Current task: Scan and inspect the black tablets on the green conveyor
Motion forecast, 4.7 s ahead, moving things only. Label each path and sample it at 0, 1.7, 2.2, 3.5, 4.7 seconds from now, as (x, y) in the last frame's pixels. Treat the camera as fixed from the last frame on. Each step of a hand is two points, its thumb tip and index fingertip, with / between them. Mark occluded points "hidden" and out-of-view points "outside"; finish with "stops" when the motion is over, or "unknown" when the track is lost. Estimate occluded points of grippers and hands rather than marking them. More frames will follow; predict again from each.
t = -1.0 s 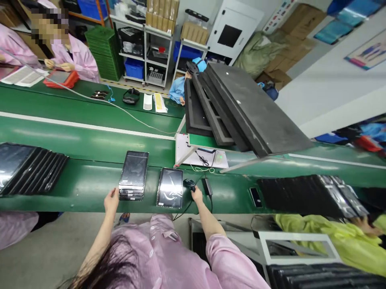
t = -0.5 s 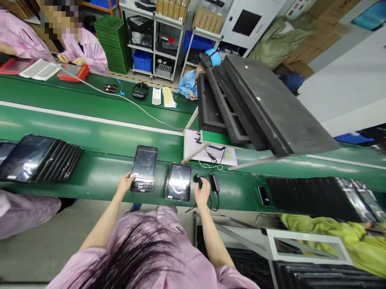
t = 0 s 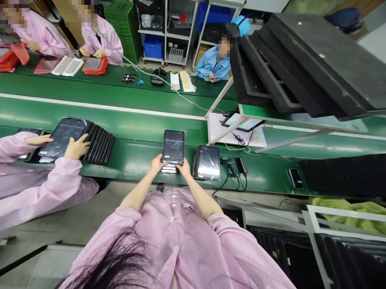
short stack of black tablets: (173, 149) (173, 150) (173, 153) (173, 157) (173, 162)
left hand: (166, 163)/(164, 155) (165, 166)/(163, 157) (165, 168)/(164, 161) (164, 171)/(165, 166) (166, 179)/(163, 166)
right hand: (176, 165)/(181, 155) (175, 166)/(181, 154) (177, 169)/(181, 158) (177, 174)/(179, 168) unknown

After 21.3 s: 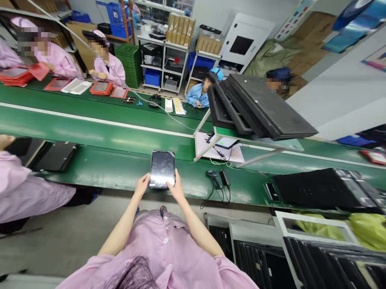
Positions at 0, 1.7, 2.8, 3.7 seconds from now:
tall stack of black tablets: (162, 169) (161, 166) (161, 164) (161, 160)

